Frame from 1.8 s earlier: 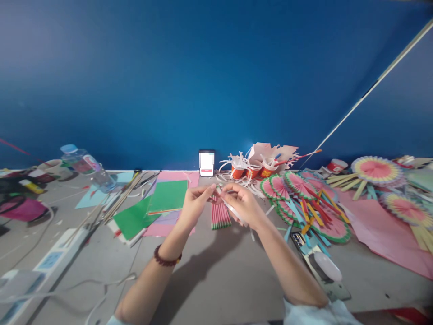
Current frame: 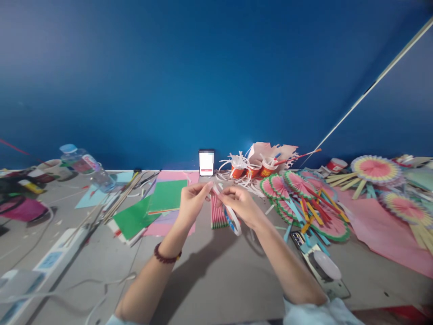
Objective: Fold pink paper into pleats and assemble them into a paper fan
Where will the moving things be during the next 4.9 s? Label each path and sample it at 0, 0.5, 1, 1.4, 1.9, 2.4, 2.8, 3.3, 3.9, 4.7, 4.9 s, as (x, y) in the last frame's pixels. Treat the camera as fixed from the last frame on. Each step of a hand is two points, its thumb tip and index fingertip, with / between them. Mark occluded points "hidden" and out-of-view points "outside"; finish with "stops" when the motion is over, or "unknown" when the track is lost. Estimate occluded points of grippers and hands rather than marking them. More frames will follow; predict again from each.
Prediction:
pink pleated paper with green ends: (224, 200) (224, 200) (224, 199) (222, 198) (218, 196) (218, 195) (218, 194) (218, 193) stops
left hand: (213, 183)/(214, 192) (213, 184)/(217, 193) (221, 188)/(218, 191) (214, 185)/(213, 190) (209, 182)/(206, 186) (209, 183)/(205, 187) (212, 185)/(210, 192) (212, 185)/(210, 187) (214, 186)/(207, 172) (215, 185)/(215, 188) (213, 184)/(214, 187)

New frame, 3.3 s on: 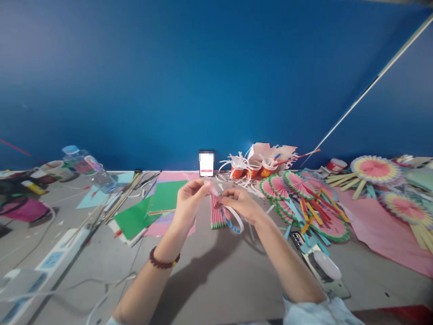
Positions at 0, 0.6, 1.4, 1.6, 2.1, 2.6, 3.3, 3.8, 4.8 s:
pink pleated paper with green ends: (216, 192) (216, 191) (216, 190) (216, 190) (215, 190) (219, 186) (213, 187) (211, 186) (212, 184)
white double-sided tape roll: (233, 218) (231, 216) (231, 214) (231, 214) (231, 220) (231, 216) (231, 217) (230, 213) (226, 213)
left hand: (211, 185)/(209, 187) (213, 186)/(206, 172) (214, 185)/(214, 188) (212, 184)/(213, 187) (211, 184)/(212, 187) (217, 186)/(215, 186) (210, 184)/(208, 186) (210, 184)/(208, 185) (214, 187)/(212, 187)

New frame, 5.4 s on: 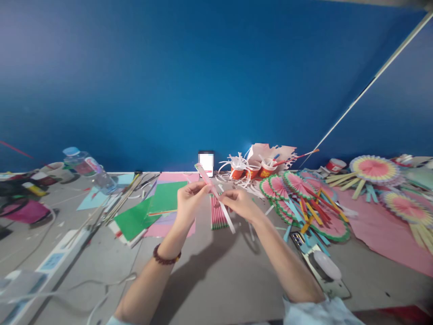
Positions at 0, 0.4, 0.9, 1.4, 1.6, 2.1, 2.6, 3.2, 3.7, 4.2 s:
pink pleated paper with green ends: (210, 183) (210, 182) (213, 181) (212, 180) (209, 178) (207, 177) (203, 177) (196, 174) (189, 175) (187, 174)
white double-sided tape roll: (227, 218) (228, 220) (224, 219) (226, 218) (225, 219) (223, 223) (222, 223) (221, 210) (215, 196) (216, 194)
right hand: (218, 197)/(216, 205) (217, 198)/(219, 208) (218, 196)/(217, 205) (216, 194)/(218, 207) (217, 199)/(216, 207) (214, 197)/(215, 209) (215, 201)/(213, 208) (216, 197)/(216, 196) (214, 193)/(218, 196) (214, 193)/(213, 195)

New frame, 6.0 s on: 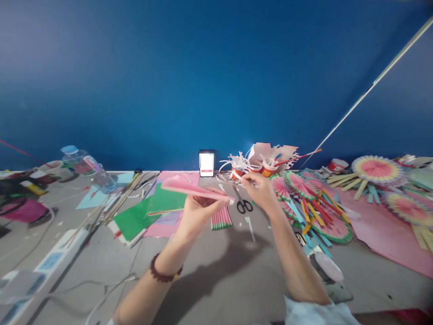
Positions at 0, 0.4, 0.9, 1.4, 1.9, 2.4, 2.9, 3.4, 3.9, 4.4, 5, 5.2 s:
pink pleated paper with green ends: (196, 190) (196, 187) (205, 186) (208, 186) (215, 192) (229, 200) (228, 197) (230, 193) (231, 196) stops
white double-sided tape roll: (237, 177) (236, 192) hidden hidden hidden hidden hidden hidden hidden hidden hidden hidden
left hand: (229, 201)/(224, 197) (223, 191)/(222, 189) (222, 189)/(220, 187) (199, 177)/(204, 179) (204, 179)/(213, 182) (216, 184)/(220, 182) (218, 186)/(219, 182) (222, 190)/(221, 183) (221, 191)/(218, 189) (224, 194)/(220, 192) stops
right hand: (245, 178)/(242, 181) (237, 196)/(236, 202) (222, 192)/(221, 190) (222, 194)/(226, 194) (226, 200)/(223, 198) (224, 194)/(224, 192) (224, 194)/(219, 192) (229, 191)/(223, 187) (230, 192)/(220, 188) (231, 192)/(223, 190) (230, 196)/(223, 194) (235, 193)/(228, 193)

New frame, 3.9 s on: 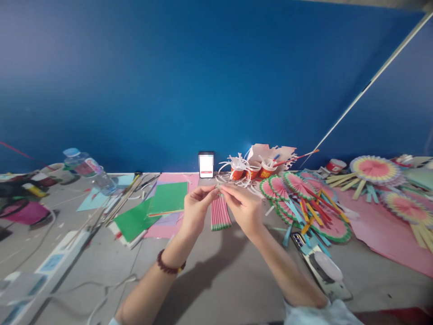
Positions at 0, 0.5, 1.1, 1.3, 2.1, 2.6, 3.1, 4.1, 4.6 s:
pink pleated paper with green ends: (228, 195) (230, 196) (229, 198) (230, 197) (199, 173) (199, 175) (205, 187) (212, 186) (210, 188)
white tape backing strip: hidden hidden hidden (224, 191) (277, 170) (238, 148) (231, 161) hidden hidden
left hand: (218, 190)/(215, 189) (222, 193)/(218, 192) (224, 195)/(219, 195) (224, 195)/(218, 194) (176, 172)/(173, 171) (180, 172)/(175, 171) (189, 176)/(185, 177) (207, 184)/(206, 179) (210, 185)/(204, 187)
right hand: (227, 191)/(218, 188) (228, 192)/(220, 190) (228, 195)/(221, 193) (232, 192)/(225, 192) (285, 161)/(284, 166) (241, 158)/(238, 157) (236, 162)/(233, 162) (216, 197)/(216, 189) (215, 195)/(212, 188)

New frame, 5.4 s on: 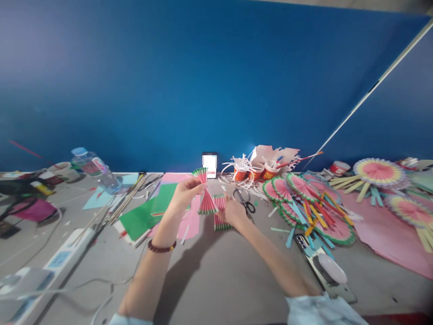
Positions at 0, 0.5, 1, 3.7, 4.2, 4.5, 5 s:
pink pleated paper with green ends: (205, 190) (204, 192) (209, 193) (205, 185) (210, 191) (210, 194) (213, 195)
pink pleated paper with green ends: (221, 212) (223, 207) (233, 197) (222, 228) (238, 202) (235, 197) (233, 196)
left hand: (209, 185)/(203, 187) (209, 186)/(203, 187) (212, 185)/(208, 188) (206, 176)/(212, 184) (212, 179)/(217, 180) (213, 180)/(219, 179) (216, 182)/(215, 182)
right hand: (215, 210)/(226, 192) (221, 206)/(218, 199) (234, 196)/(224, 182) (218, 210)/(207, 239) (228, 186)/(236, 186) (229, 188)/(235, 188) (230, 181)/(233, 181)

